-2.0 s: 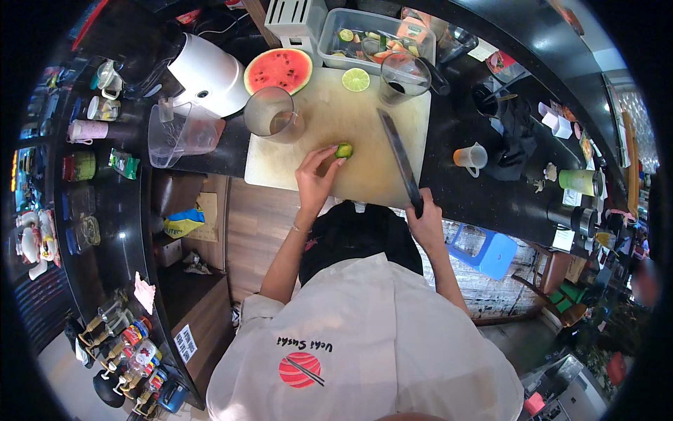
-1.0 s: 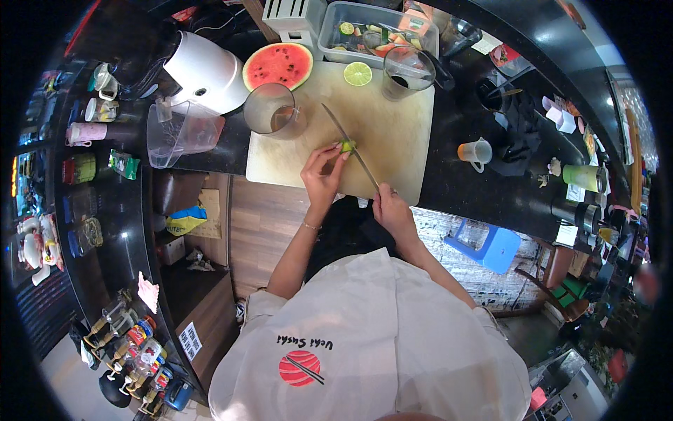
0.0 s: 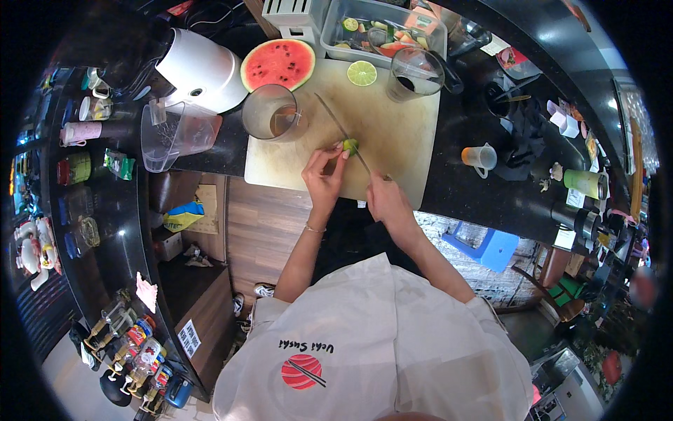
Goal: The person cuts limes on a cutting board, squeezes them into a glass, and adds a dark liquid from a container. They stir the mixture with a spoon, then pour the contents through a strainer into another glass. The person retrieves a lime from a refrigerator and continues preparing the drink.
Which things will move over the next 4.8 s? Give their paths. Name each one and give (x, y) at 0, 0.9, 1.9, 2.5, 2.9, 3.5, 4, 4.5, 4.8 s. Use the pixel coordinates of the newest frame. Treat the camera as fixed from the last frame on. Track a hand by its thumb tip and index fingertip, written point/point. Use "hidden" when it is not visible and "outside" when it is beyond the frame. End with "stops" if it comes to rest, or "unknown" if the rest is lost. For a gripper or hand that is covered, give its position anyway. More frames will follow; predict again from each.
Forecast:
black-handled kitchen knife: (349, 144) (376, 183) (408, 160) (413, 165) stops
green lime (piece): (349, 146) (345, 146) (332, 155) (335, 163) (311, 188) (336, 169) (342, 168) (386, 158) (392, 149)
small metal mesh strainer: (379, 36) (379, 36) (379, 36) hidden hidden (395, 19) (415, 68) stops
left hand: (346, 153)/(340, 149) (340, 151)/(335, 149) (338, 168)/(327, 145) (338, 175)/(333, 151) (321, 194)/(307, 179) (343, 179)/(335, 158) (349, 179)/(343, 156) (380, 166)/(382, 146) (378, 155)/(378, 137)
right hand: (368, 187)/(373, 176) (400, 227)/(401, 210) (421, 196)/(433, 180) (377, 35)/(380, 36) (365, 37)/(377, 38) (416, 23)/(414, 28) (441, 106)/(428, 85) (388, 182)/(392, 156) (390, 168)/(395, 137)

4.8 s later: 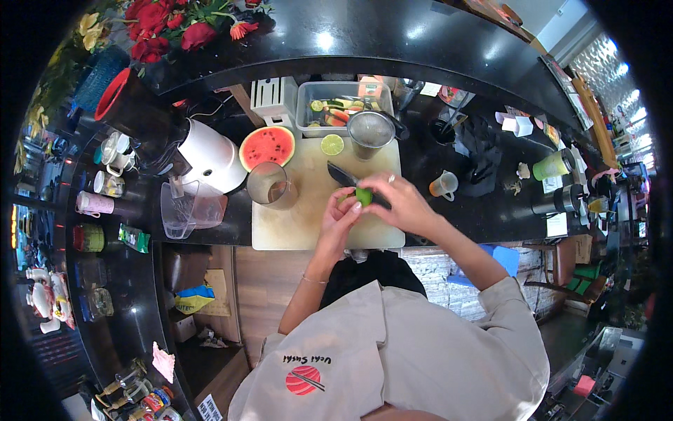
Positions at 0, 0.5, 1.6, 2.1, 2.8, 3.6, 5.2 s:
green lime (piece): (364, 196) (372, 124) (371, 130) (372, 129) (375, 116) (366, 130) (369, 129)
left hand: (356, 205)/(354, 191) (326, 209)/(333, 202) (318, 212)/(324, 204) (317, 211)/(323, 205) (317, 213)/(322, 207) (317, 219)/(324, 212) (319, 226)/(324, 219)
right hand: (366, 211)/(363, 186) (379, 133)/(375, 121) (370, 138)/(371, 122) (369, 137)/(373, 123) (367, 121)/(364, 111) (372, 137)/(371, 124) (375, 136)/(374, 126)

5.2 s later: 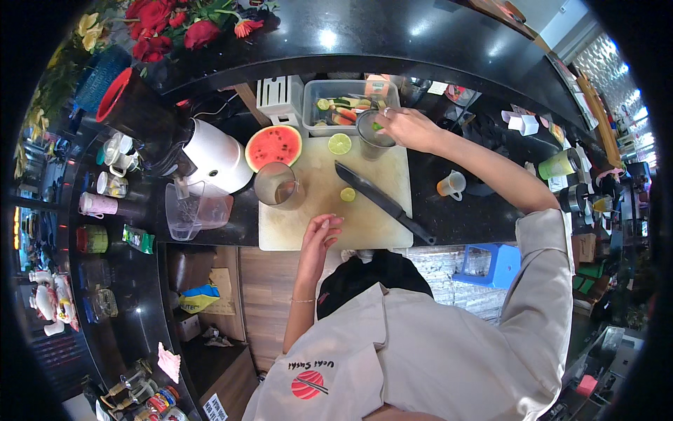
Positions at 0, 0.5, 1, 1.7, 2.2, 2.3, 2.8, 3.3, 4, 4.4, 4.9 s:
green lime (piece): (376, 125) (377, 121) (363, 85) (337, 112) (337, 112) (337, 112) (337, 112) (337, 112) hidden hidden hidden
small metal mesh strainer: (375, 129) (375, 129) (375, 129) (380, 123) (378, 120) (377, 122) (378, 124) (356, 93) (368, 106) hidden hidden
left hand: (326, 222)/(331, 215) (325, 214)/(331, 209) (320, 214)/(326, 208) (327, 216)/(333, 211) (301, 223)/(305, 218) (297, 223)/(299, 217) (303, 222)/(304, 216) (300, 224)/(301, 219) (333, 234)/(340, 226) (422, 259)/(434, 252) (513, 354)/(514, 355)
right hand: (382, 132)/(381, 122) (371, 128)/(386, 118) (365, 86)/(367, 87) (376, 92)/(383, 100) (393, 94)/(398, 108) (395, 94)/(398, 109) (400, 103)/(400, 113) (378, 95)/(373, 96) (433, 147)/(432, 122) (507, 278)/(513, 263) (495, 384)/(499, 384)

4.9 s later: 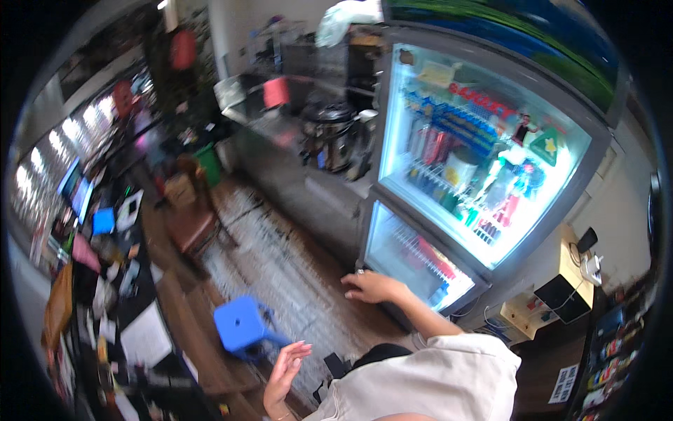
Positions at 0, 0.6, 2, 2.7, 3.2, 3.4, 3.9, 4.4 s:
upper glass refrigerator door: (478, 158) (469, 144) (494, 256) stops
left hand: (301, 359)/(301, 341) (383, 115)/(381, 110) (459, 81)/(467, 81) (469, 108)/(476, 106) (469, 107)/(480, 109) (468, 104)/(481, 107) (470, 105)/(478, 109) (464, 97)/(474, 99)
right hand: (347, 298)/(343, 282) (382, 265)/(391, 259) (365, 312)/(369, 308) (353, 349)/(362, 349) (353, 335)/(361, 335) (351, 332)/(360, 332) (350, 327)/(358, 327) (347, 327)/(355, 327)

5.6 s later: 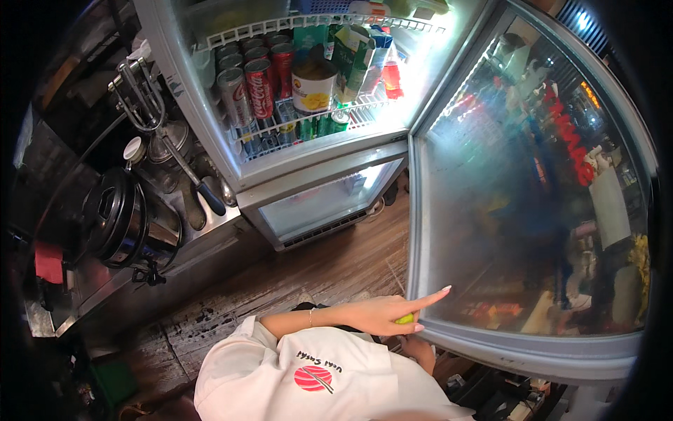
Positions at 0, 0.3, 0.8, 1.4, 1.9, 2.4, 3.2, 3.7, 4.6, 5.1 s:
upper glass refrigerator door: (531, 189) (522, 177) (522, 177) (522, 177) (522, 177) (521, 173) (361, 89) (361, 57) hidden hidden
yellow-green lime: (405, 318) (330, 290) (273, 309) (239, 315) (326, 282) (396, 250) (329, 238) (289, 230) (496, 289) (530, 302)
open can of peach slices: (313, 86) (313, 86) (315, 78) (320, 74) (393, 276) outside (474, 409) (472, 404) (485, 399) (504, 393)
left hand: (418, 329)/(441, 288) (350, 298)/(363, 276) (274, 298)/(278, 284) (231, 301)/(231, 288) (359, 262)/(368, 257) (407, 248)/(419, 245) (315, 222)/(330, 217) (291, 216)/(301, 195) (502, 284)/(500, 288) (528, 306)/(531, 305)
right hand: (398, 335)/(401, 322) (380, 316)/(374, 305) (288, 88)/(345, 74) (295, 85)/(348, 60) (328, 303)/(403, 224) outside/(512, 398) (476, 395)/outside (476, 391)/(470, 420) (478, 388)/(474, 415) (510, 346)/(517, 355)

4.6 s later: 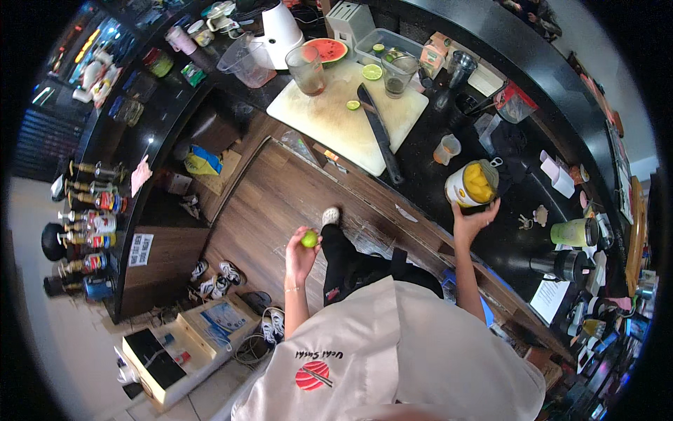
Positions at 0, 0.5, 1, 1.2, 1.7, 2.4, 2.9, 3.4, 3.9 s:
black-handled kitchen knife: (380, 132) (376, 126) (383, 127) (384, 132) (347, 126) (340, 118) (337, 117) stops
yellow-green lime: (309, 239) (305, 148) (334, 119) stops
left hand: (299, 234)/(304, 226) (314, 153)/(309, 142) (337, 128)/(337, 109) (332, 131)/(332, 113) (334, 125)/(333, 113) (331, 121)/(332, 114) stops
right hand: (456, 202)/(497, 200) (388, 176)/(400, 157) (391, 174)/(399, 154) (387, 177)/(397, 164) (351, 167)/(362, 162) (339, 161)/(346, 161) (335, 161)/(342, 160) (333, 154)/(341, 153) (333, 145)/(340, 145)

